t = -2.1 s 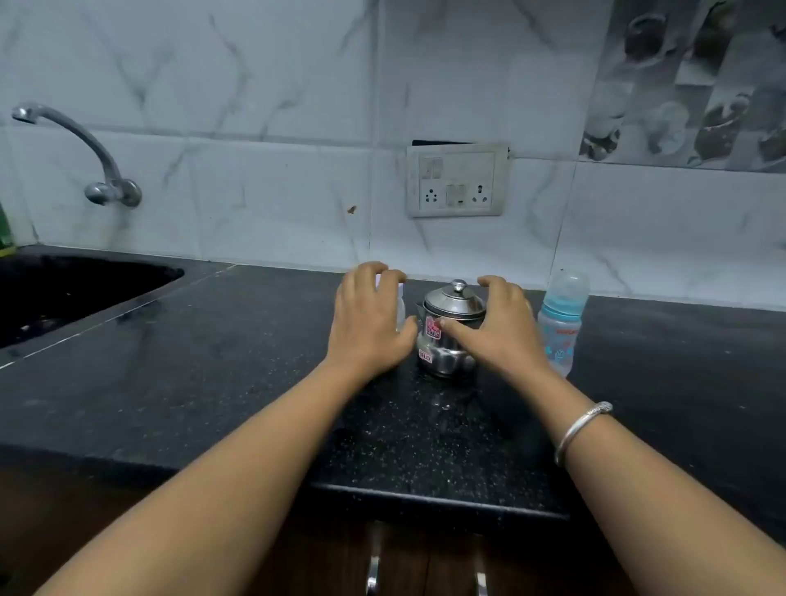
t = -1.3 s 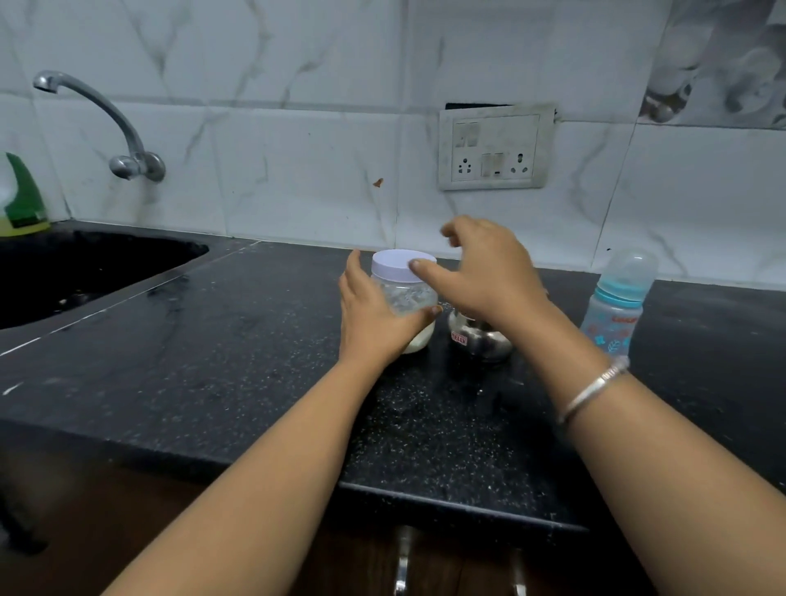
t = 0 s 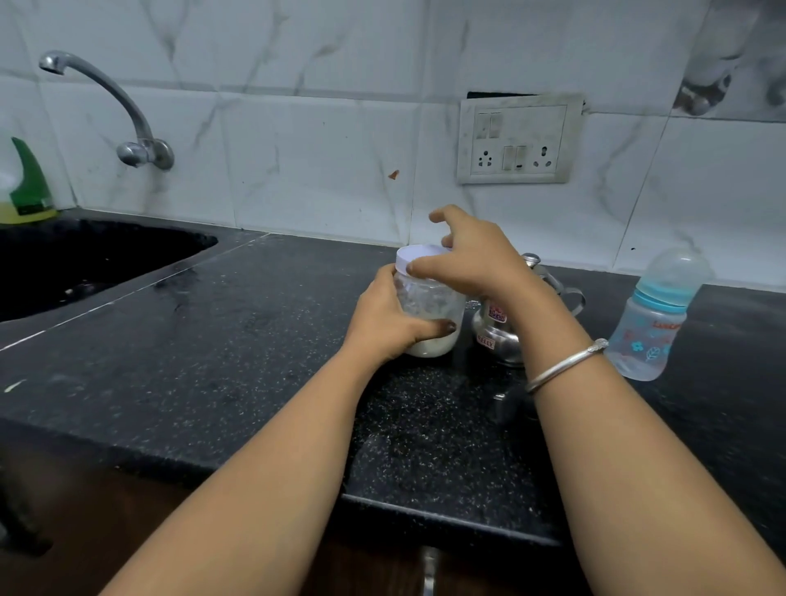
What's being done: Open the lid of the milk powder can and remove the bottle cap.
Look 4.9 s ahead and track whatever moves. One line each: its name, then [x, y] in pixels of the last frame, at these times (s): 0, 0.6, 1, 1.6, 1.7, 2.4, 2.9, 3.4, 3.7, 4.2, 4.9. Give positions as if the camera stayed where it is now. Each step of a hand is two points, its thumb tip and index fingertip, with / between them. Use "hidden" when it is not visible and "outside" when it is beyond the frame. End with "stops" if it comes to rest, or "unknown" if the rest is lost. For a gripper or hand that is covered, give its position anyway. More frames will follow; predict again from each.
lavender jar lid: [425, 258] [427, 257] [426, 256] [509, 255] [540, 272] [716, 443] [704, 449] stops
clear printed baby bottle: [643, 340] [643, 340] [643, 340] [643, 340] [643, 340] [643, 340] [650, 345] [632, 323] [587, 331] [457, 363] [452, 358]
clear bottle cap: [675, 272] [675, 272] [675, 272] [675, 272] [675, 272] [675, 272] [680, 275] [675, 240] [628, 235] [486, 287] [494, 250]
bottle nipple with blue ring: [663, 294] [663, 294] [663, 294] [663, 294] [663, 294] [663, 294] [663, 297] [654, 268] [604, 270] [458, 322] [452, 301]
left hand: [455, 328]/[414, 274] [458, 328]/[417, 274] [452, 328]/[417, 277] [456, 307]/[382, 234] [456, 292]/[395, 229] [663, 398]/[642, 347] [657, 368]/[632, 317] [639, 361]/[606, 292] [636, 374]/[581, 281] [483, 380]/[464, 318] [485, 368]/[447, 321]
right hand: [408, 259]/[431, 211] [399, 264]/[434, 224] [402, 271]/[421, 220] [476, 281]/[504, 231] [511, 298]/[553, 252] [686, 469]/[751, 459] [639, 319]/[712, 282] [617, 294]/[656, 274] [565, 310]/[597, 272] [443, 296]/[482, 284] [466, 270]/[483, 216]

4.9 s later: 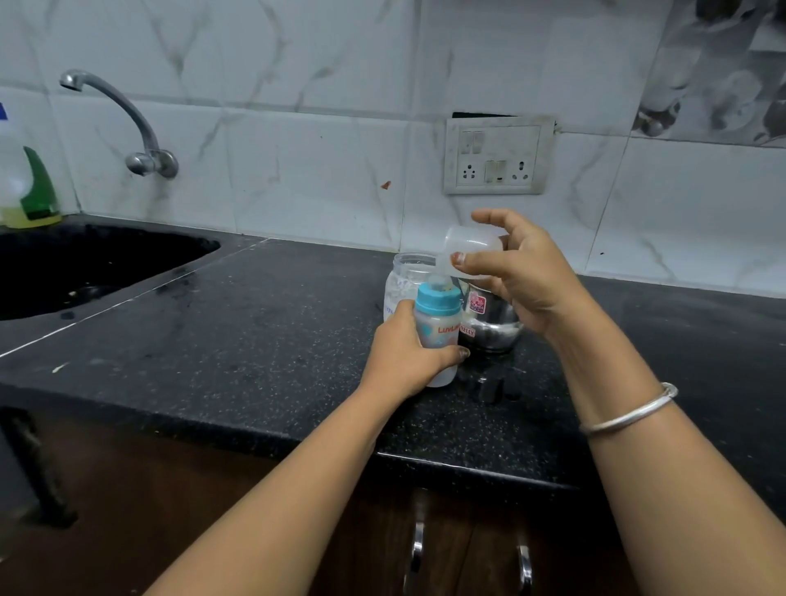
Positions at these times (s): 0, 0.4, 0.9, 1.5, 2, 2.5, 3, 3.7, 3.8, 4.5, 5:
clear bottle cap: [470, 251] [472, 324] [465, 334] [464, 339] stops
bottle nipple with blue ring: [438, 295] [430, 294] [431, 294] [433, 291] [433, 294] [433, 293] [433, 293] [433, 292] [434, 290] [498, 319] [506, 369]
right hand: [448, 267]/[463, 223] [459, 330]/[480, 303] [443, 342]/[477, 321] [401, 295]/[440, 273] [424, 306]/[438, 265] [420, 304]/[442, 260] [410, 302]/[440, 259] [407, 304]/[436, 257] [416, 310]/[437, 259] [486, 339]/[494, 313] [496, 387]/[509, 345]

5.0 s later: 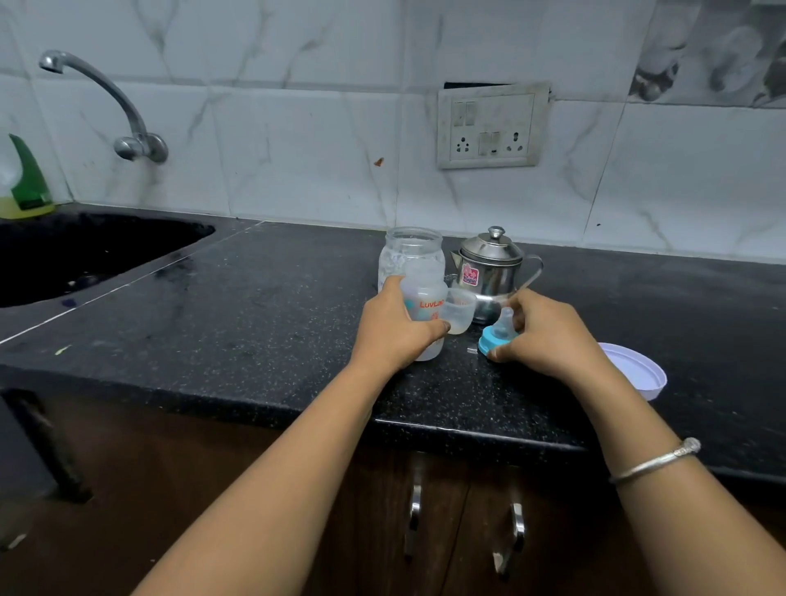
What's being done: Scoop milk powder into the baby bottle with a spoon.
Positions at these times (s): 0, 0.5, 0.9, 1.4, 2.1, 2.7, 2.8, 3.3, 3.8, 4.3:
clear printed baby bottle: [425, 316] [424, 313] [407, 297] [392, 294] [388, 293] [385, 292] [382, 292] [390, 294] stops
left hand: [445, 320]/[419, 283] [450, 320]/[418, 282] [429, 311]/[393, 279] [406, 308]/[378, 280] [407, 308]/[377, 279] [405, 307]/[371, 280] [404, 306]/[369, 279] [412, 308]/[379, 279] stops
right hand: [489, 354]/[502, 314] [447, 268]/[451, 245] [440, 238]/[442, 227] [413, 224]/[403, 236] [427, 239]/[421, 265] [422, 250]/[425, 252] [421, 239]/[412, 247] [409, 249]/[418, 239] [412, 250]/[414, 246] [426, 224]/[420, 231]

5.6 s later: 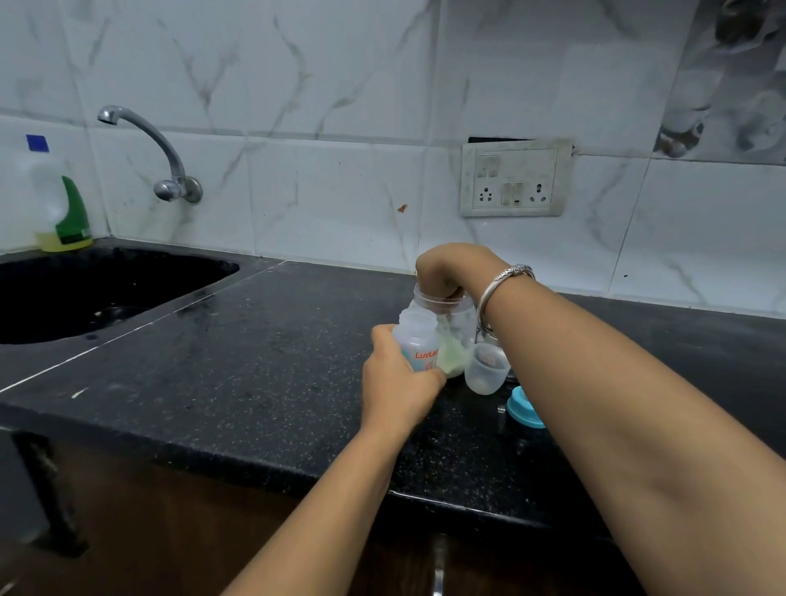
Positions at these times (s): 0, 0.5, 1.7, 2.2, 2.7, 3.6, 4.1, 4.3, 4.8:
small pale green scoop: hidden [440, 301] [460, 282] [464, 286] [451, 285] [450, 296] [440, 303] stops
left hand: [442, 367]/[410, 336] [436, 369]/[407, 334] [446, 364]/[415, 327] stops
right hand: [438, 294]/[444, 294] [450, 280]/[448, 287] [495, 275]/[495, 272] [495, 280]/[498, 279] [489, 279]/[489, 276] [485, 273]/[480, 272] [467, 284]/[449, 283] [476, 282]/[452, 284] [479, 287]/[460, 287]

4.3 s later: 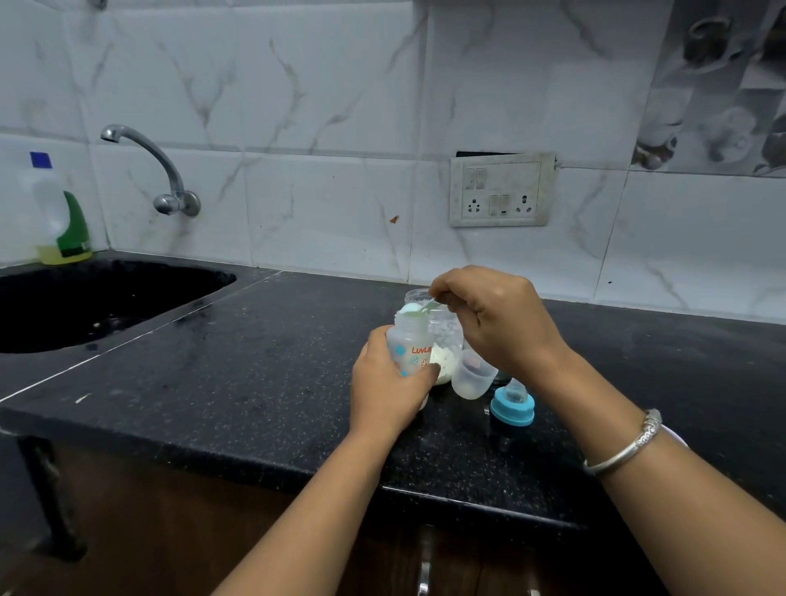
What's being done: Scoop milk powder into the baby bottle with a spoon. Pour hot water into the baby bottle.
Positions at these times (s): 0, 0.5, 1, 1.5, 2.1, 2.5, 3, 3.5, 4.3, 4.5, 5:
clear printed baby bottle: [411, 351] [410, 351] [412, 351] [409, 353] [412, 356] [425, 363] [446, 376] [447, 377] [442, 375] [440, 375] [437, 370]
small pale green scoop: [424, 306] [423, 304] [431, 297] [436, 346] hidden hidden hidden hidden hidden hidden hidden
small steel kettle: [498, 337] [498, 337] [498, 337] [498, 337] [498, 337] [498, 337] [498, 337] [503, 336] [506, 335] [519, 326] [539, 310]
left hand: [435, 363]/[407, 328] [436, 363]/[406, 330] [437, 363]/[407, 330] [433, 363]/[404, 332] [438, 365]/[407, 330] [452, 370]/[418, 334] [475, 385]/[435, 342] [477, 389]/[439, 346] [471, 388]/[433, 345] [471, 386]/[432, 345] [465, 380]/[428, 332]
right hand: [454, 288]/[433, 291] [458, 293]/[440, 293] [466, 285]/[455, 281] [440, 277]/[447, 268] [488, 358]/[499, 349] [502, 389]/[503, 366] [549, 333]/[551, 310] [544, 323]/[532, 328] [554, 315]/[538, 316] [571, 306]/[553, 307] [591, 266]/[578, 276]

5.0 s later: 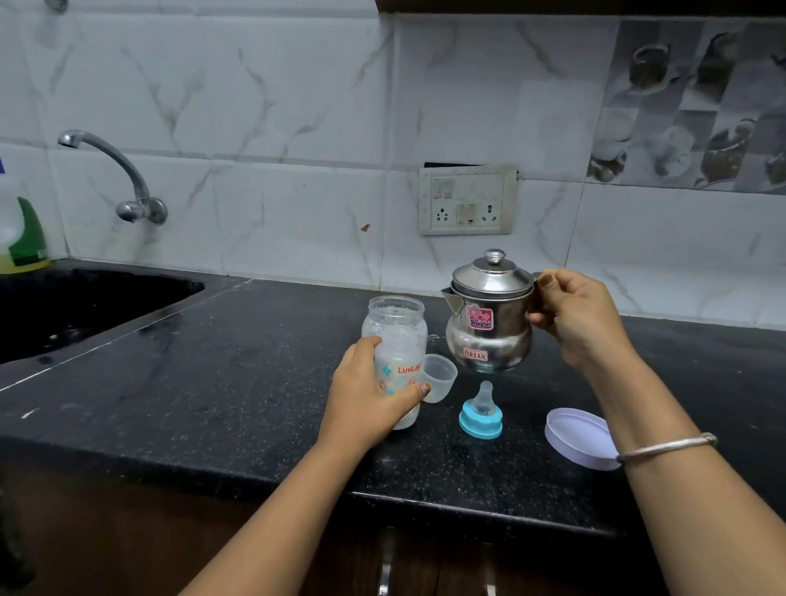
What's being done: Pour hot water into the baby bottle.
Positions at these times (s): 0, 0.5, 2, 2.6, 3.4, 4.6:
small steel kettle: [490, 315] [460, 326] [462, 315] [468, 312] [470, 308] [470, 304]
right hand: [540, 273]/[527, 283] [500, 269]/[487, 275] [478, 251]/[468, 261] [481, 248]/[470, 256] [483, 242]/[470, 250] [482, 235]/[470, 246]

